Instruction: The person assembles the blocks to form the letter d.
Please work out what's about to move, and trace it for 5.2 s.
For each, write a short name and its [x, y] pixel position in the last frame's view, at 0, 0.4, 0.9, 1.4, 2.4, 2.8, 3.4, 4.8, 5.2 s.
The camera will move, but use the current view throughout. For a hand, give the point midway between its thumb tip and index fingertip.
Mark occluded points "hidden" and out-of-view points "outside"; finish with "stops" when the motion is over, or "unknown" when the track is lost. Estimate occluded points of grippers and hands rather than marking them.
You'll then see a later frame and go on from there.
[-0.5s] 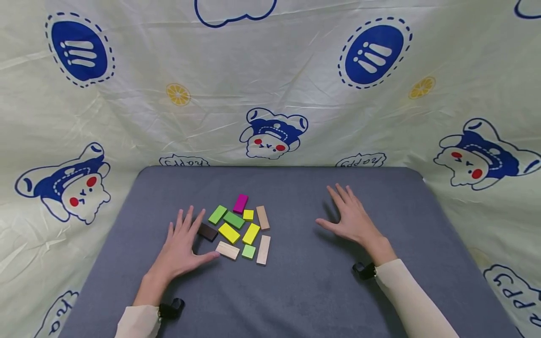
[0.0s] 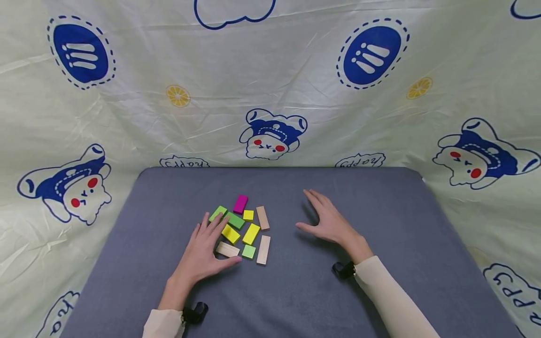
long pale wooden block: [264, 250] [264, 250] [264, 250] [264, 250] [267, 253] [277, 246] [296, 246] [306, 249] [307, 251]
long tan wooden block: [263, 218] [263, 218] [263, 218] [263, 218] [272, 217] [287, 207] [299, 203] [307, 205] [307, 206]
left hand: [245, 236] [263, 239] [273, 244] [279, 243] [278, 251] [288, 244] [305, 244] [315, 248] [316, 248]
right hand: [309, 207] [293, 209] [279, 211] [273, 213] [281, 214] [296, 206] [307, 202] [317, 203] [317, 204]

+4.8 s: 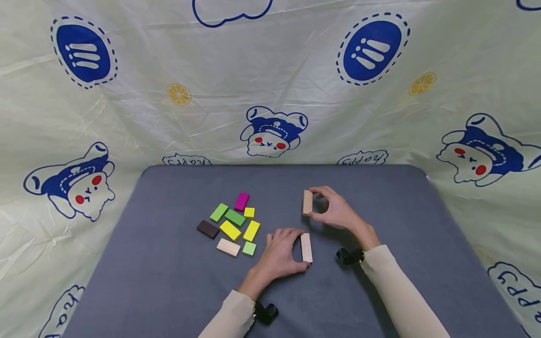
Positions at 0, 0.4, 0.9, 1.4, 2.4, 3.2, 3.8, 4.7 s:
long tan wooden block: [308, 203] [308, 204] [311, 207] [313, 211] [308, 219] stops
right hand: [317, 201] [318, 202] [321, 204] [323, 208] [318, 216] [317, 219] [317, 218] [316, 224]

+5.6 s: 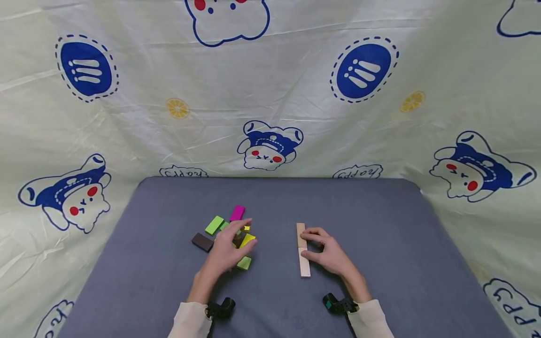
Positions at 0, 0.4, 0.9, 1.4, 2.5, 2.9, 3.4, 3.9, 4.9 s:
magenta block: [238, 213] [238, 213] [238, 213] [237, 214] [245, 202] [266, 199] [287, 202] [300, 208] [300, 214]
left hand: [265, 230] [255, 217] [251, 211] [250, 212] [257, 202] [278, 199] [297, 202] [309, 206] [308, 212]

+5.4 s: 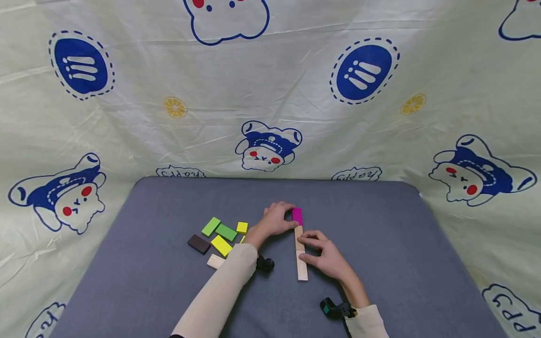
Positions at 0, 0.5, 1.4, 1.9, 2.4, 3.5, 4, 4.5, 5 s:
dark brown block: [199, 244] [199, 244] [199, 244] [199, 244] [199, 244] [198, 244] [199, 242] [210, 225] [239, 216]
left hand: [306, 213] [298, 213] [239, 217] [211, 232] [211, 238] [209, 242] [210, 239] [222, 224] [249, 216]

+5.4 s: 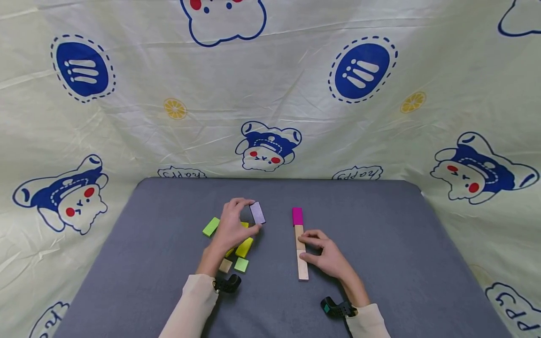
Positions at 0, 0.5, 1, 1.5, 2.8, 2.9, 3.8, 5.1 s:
dark brown block: [258, 213] [273, 209] [282, 201] [291, 199] stops
left hand: [266, 214] [283, 208] [292, 201] [299, 197] [304, 197] [304, 196] [303, 197] [288, 212]

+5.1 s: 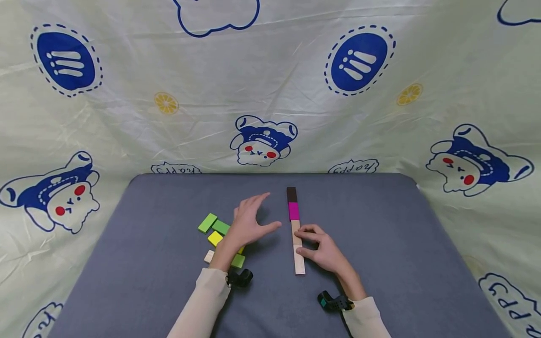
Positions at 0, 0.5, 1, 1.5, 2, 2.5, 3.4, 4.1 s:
left hand: [284, 207] [263, 210] [242, 211] [225, 212] [221, 216] [218, 219] [218, 223] [215, 219]

